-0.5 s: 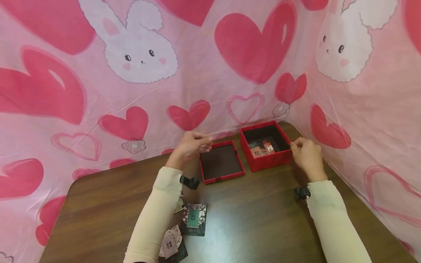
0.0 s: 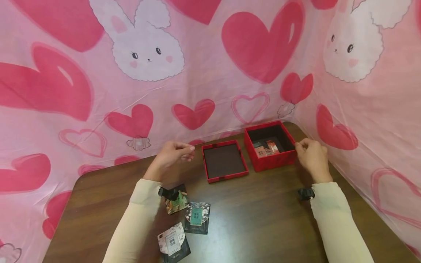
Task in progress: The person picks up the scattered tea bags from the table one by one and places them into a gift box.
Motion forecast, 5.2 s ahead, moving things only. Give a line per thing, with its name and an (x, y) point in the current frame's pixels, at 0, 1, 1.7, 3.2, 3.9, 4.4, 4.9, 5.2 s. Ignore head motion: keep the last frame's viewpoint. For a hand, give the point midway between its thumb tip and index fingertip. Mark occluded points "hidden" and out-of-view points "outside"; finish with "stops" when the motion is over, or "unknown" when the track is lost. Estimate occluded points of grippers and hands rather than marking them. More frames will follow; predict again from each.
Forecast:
light green and yellow tea bag: (176, 199) (176, 199) (174, 199) (185, 171) (219, 151) (248, 139) (265, 134) (266, 134)
left hand: (194, 150) (160, 181) (165, 197) (171, 169) (204, 147) (233, 134) (249, 129) (251, 128)

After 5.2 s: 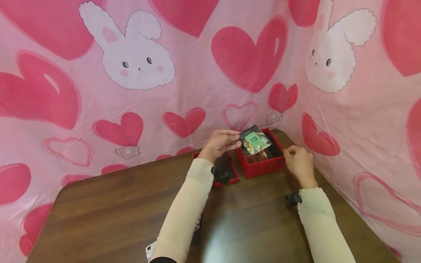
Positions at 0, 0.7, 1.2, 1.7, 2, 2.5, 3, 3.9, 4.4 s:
light green and yellow tea bag: (255, 140) (255, 156) stops
black tea bag with teal label: (197, 229) (197, 229) (197, 229) (197, 229) (197, 229) (197, 229) (185, 222) (189, 218) (190, 216)
left hand: (241, 135) (246, 139) (228, 149) (200, 163) (187, 173) (181, 201) (182, 214) (180, 213) (180, 207)

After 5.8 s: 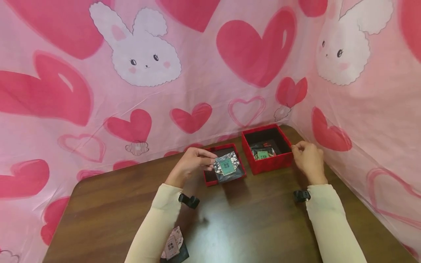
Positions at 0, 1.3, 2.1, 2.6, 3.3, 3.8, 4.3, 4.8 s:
black tea bag with teal label: (228, 167) (264, 151) stops
left hand: (216, 160) (247, 139) (225, 155) (199, 178) (170, 208) (157, 231) (160, 239) (157, 238)

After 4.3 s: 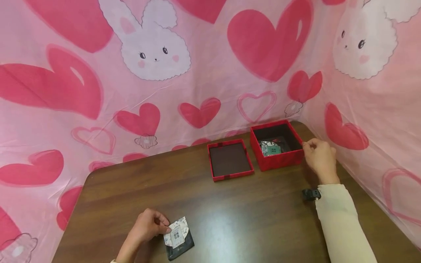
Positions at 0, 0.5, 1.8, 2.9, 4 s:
white and black tea bag: (178, 238) (179, 238) (194, 206) (245, 172) (281, 136)
left hand: (167, 233) (165, 231) (179, 198) (228, 163) (266, 129)

